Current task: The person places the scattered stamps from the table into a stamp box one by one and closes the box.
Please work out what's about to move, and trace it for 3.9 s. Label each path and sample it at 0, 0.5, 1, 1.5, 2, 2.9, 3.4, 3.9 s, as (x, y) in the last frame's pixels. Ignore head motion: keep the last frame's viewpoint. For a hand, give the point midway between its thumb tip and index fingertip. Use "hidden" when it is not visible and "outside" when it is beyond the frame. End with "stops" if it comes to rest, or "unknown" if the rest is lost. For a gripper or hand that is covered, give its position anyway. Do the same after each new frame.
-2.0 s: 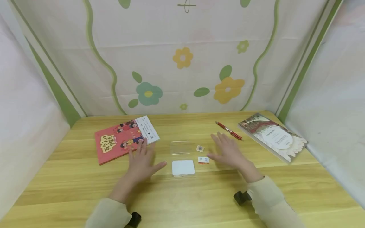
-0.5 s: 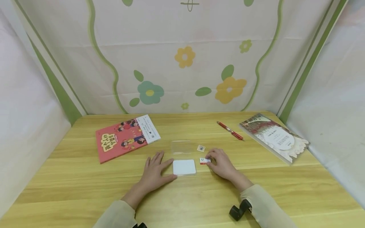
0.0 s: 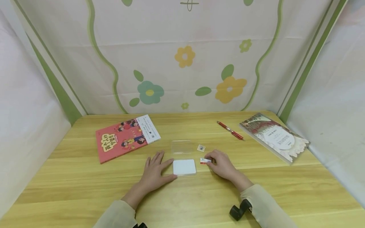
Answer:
white and red stamp: (205, 161) (205, 162) (205, 163) (205, 162) (205, 161) (184, 162) (180, 166) (180, 167)
right hand: (206, 162) (206, 163) (205, 165) (204, 164) (204, 161) (184, 160) (181, 165) (180, 167)

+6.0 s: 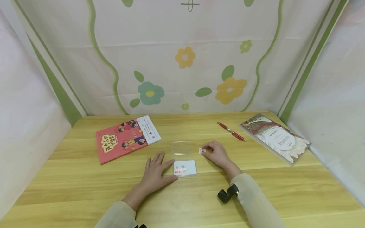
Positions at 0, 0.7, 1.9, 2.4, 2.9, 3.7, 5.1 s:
small beige stamp: (202, 151) (203, 151) (203, 150) (202, 153) (193, 164) (191, 165) (191, 167)
right hand: (202, 151) (202, 152) (201, 151) (201, 151) (193, 162) (190, 166) (197, 150)

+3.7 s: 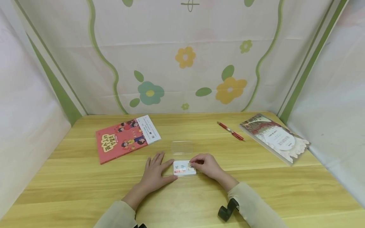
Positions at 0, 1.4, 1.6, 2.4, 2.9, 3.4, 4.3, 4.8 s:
clear plastic box lid: (182, 148) (182, 148) (182, 148) (183, 148) (182, 147) (182, 147) (183, 164) (184, 167)
right hand: (190, 165) (197, 149) (195, 147) unknown

